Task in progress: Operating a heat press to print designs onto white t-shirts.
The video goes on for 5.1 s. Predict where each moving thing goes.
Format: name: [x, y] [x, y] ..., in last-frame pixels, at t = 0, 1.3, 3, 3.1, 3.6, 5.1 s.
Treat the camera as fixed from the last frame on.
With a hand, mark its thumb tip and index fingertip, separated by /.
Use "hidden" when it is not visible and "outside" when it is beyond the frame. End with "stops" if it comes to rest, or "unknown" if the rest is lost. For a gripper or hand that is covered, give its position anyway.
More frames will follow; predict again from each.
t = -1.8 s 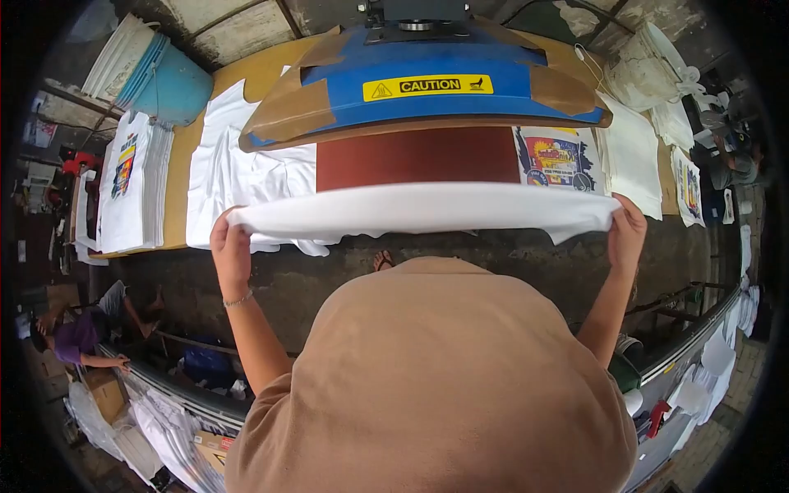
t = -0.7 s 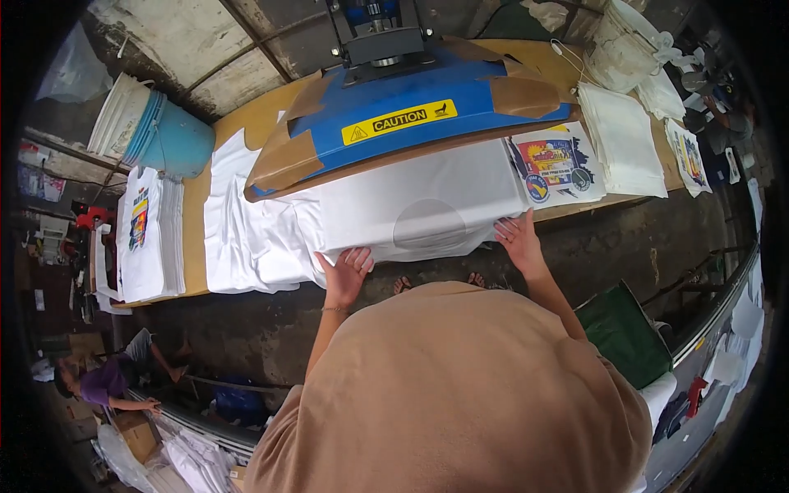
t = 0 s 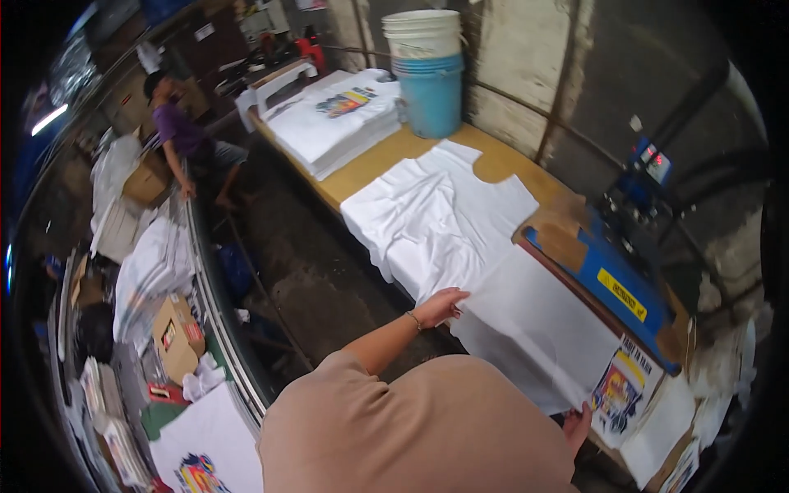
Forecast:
white shirt panel: [533, 327] [538, 322] [520, 345] [520, 341] [522, 351] [522, 351]
printed transfer sheet: [620, 388] [620, 388] [620, 388] [620, 388] [620, 385] [557, 320]
left hand: [466, 292]/[468, 295] [533, 192]/[539, 195] [465, 270]/[468, 277] [465, 272]/[468, 279] [439, 290]/[441, 297] [517, 292]/[521, 271]
right hand: [586, 405]/[585, 403] [646, 300]/[650, 295] [588, 379]/[583, 381] [585, 377]/[581, 381] [588, 378]/[592, 381] [588, 350]/[600, 340]

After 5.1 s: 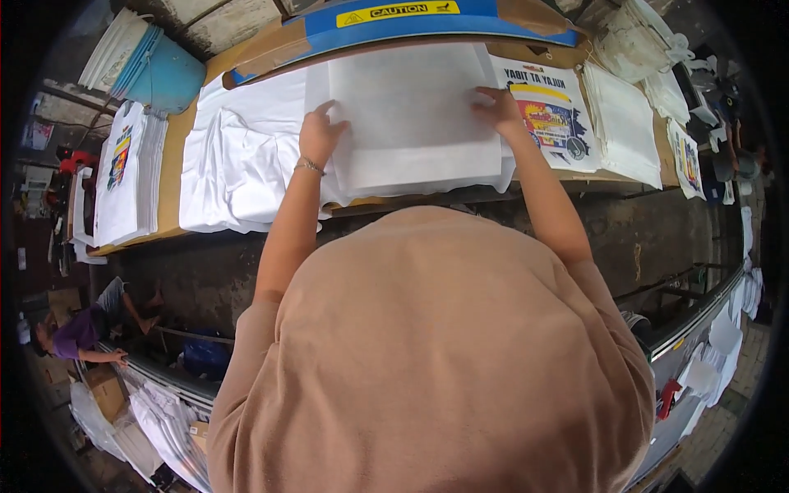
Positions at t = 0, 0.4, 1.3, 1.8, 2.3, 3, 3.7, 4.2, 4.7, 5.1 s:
white shirt panel: [417, 173] [417, 173] [417, 173] [406, 168] [409, 169] [324, 108] stops
printed transfer sheet: [413, 108] [410, 106] [411, 106] [410, 113] [410, 113] [405, 114] [395, 101] hidden hidden hidden
blue heat press top with black lever: [401, 25] [401, 25] [401, 25] [401, 25] [401, 25] [401, 25] [402, 23] [434, 91] [400, 78] [385, 75]
left hand: [348, 125]/[333, 105] [341, 102]/[332, 86] [325, 106]/[315, 92] [287, 128]/[293, 124] [276, 135]/[278, 125] [337, 148]/[335, 129] outside [388, 61]/[376, 58] [418, 178]/[409, 179] [358, 187]/[359, 167]
right hand: [473, 107]/[477, 89] [467, 92]/[467, 75] [485, 97]/[493, 82] [525, 113]/[518, 100] [539, 116]/[534, 96] [489, 138]/[486, 120] unknown

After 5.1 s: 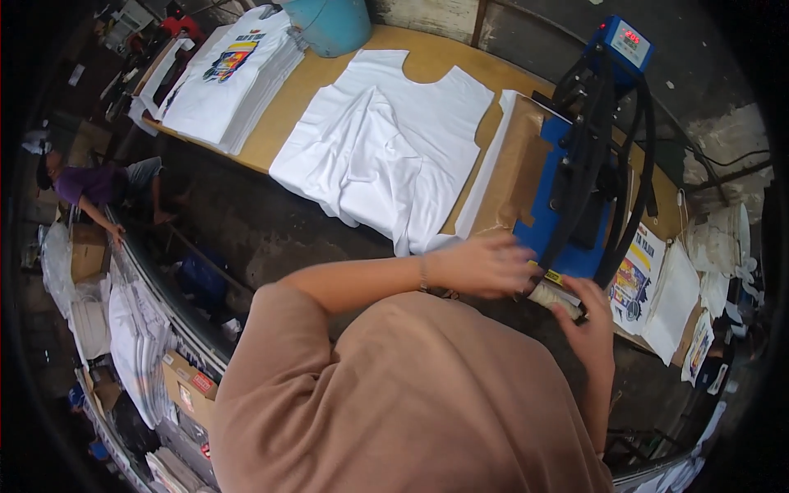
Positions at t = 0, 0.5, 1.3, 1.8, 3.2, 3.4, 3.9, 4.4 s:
bunch of white shirt panels: [382, 148] [382, 148] [382, 132] [390, 129] [370, 169] [354, 171] [308, 279] [387, 406]
left hand: [507, 287]/[521, 276] [338, 131]/[324, 121] [371, 85]/[375, 78] [412, 92]/[417, 82] [363, 150]/[359, 143] [345, 158]/[339, 148] [308, 206]/[330, 210] [303, 235]/[316, 242]
right hand: [557, 308]/[565, 290] [406, 177]/[407, 171] [474, 133]/[498, 133] [424, 139]/[445, 143] [385, 150]/[377, 153] [378, 161]/[367, 159] [367, 306]/[368, 270] [421, 479]/[436, 461]

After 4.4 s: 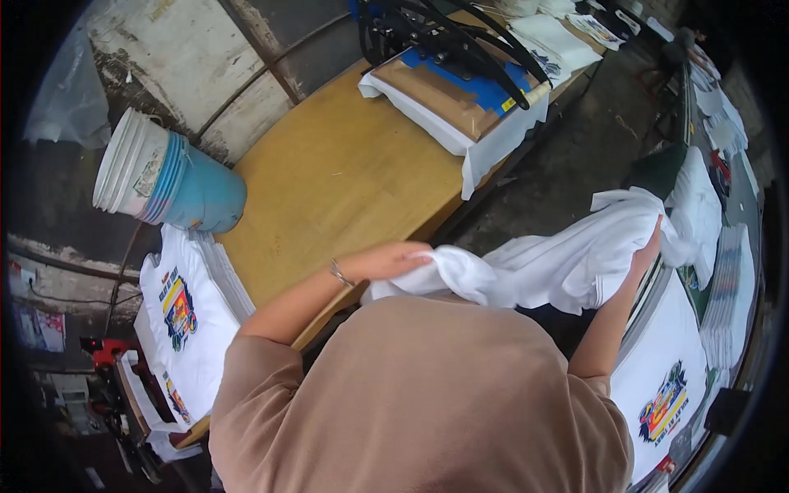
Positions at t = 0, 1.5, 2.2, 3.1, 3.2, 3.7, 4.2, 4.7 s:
bunch of white shirt panels: [592, 253] [488, 255] [523, 249] [518, 265] [500, 261] [531, 277] [509, 248] [533, 259]
white shirt panel: [450, 274] [351, 189] [351, 189] hidden hidden hidden hidden hidden
white shirt panel: hidden hidden hidden hidden hidden [385, 204] [358, 193] [358, 193]
left hand: [423, 261]/[431, 259] [476, 212]/[466, 208] [494, 203]/[506, 200] [424, 154]/[418, 148] [505, 220]/[494, 213] [331, 134]/[337, 135] [516, 218]/[511, 217] [522, 225]/[530, 217]
right hand: [657, 215]/[643, 201] [547, 223]/[512, 222] [593, 215]/[571, 201] [591, 242]/[563, 226] [580, 236]/[551, 219] [620, 266]/[598, 248] [557, 227]/[528, 222] [614, 239]/[595, 224]

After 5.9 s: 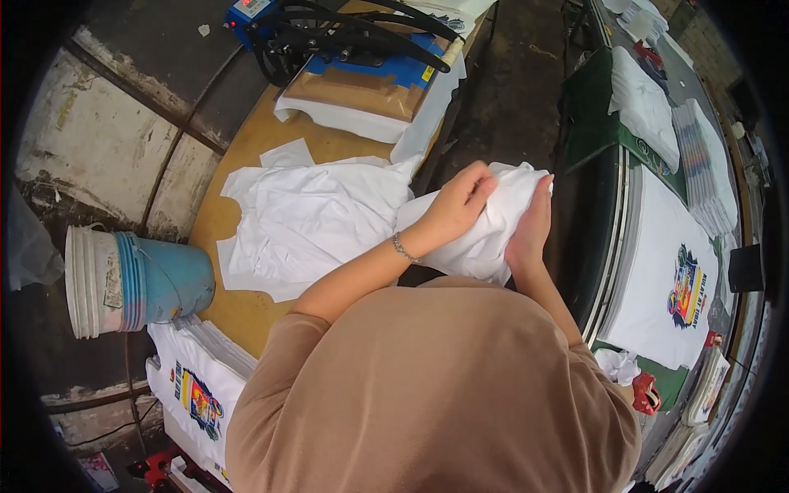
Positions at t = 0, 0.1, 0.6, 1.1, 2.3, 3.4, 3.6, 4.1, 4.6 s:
bunch of white shirt panels: [493, 222] [495, 219] [518, 225] [494, 214] [502, 222] [504, 213] [513, 206] [532, 208] [610, 221]
left hand: [493, 182]/[486, 187] [445, 172]/[450, 178] [327, 143]/[322, 137] [478, 156]/[484, 163] [453, 171]/[440, 174] [494, 164]/[488, 170] [515, 173]/[504, 178] [497, 173]/[500, 173] [437, 252]/[433, 252]
right hand: [552, 178]/[524, 171] [565, 182]/[536, 171] [560, 168]/[535, 167] [535, 171]/[512, 171] [562, 172]/[535, 164] [560, 159]/[539, 172] [565, 161]/[538, 160] [585, 155]/[558, 149] [681, 195]/[669, 178]

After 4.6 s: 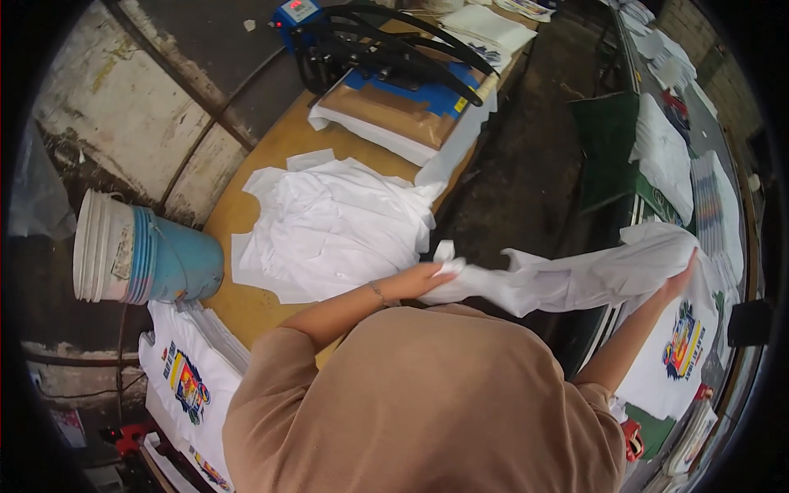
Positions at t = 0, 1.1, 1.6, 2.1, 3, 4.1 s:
bunch of white shirt panels: [616, 269] [549, 265] [497, 255] [526, 247] [537, 259] [500, 255]
white shirt panel: hidden [393, 219] [339, 229] [339, 229] hidden hidden
left hand: [447, 279]/[442, 278] [307, 174]/[319, 171] [502, 228]/[495, 223] [495, 222]/[496, 215] [363, 160]/[353, 156] [496, 210]/[495, 210]
right hand: [688, 248]/[679, 231] [631, 237]/[609, 232] [534, 208]/[513, 207] [602, 217]/[583, 200] [583, 225]/[574, 213] [530, 212]/[521, 199]

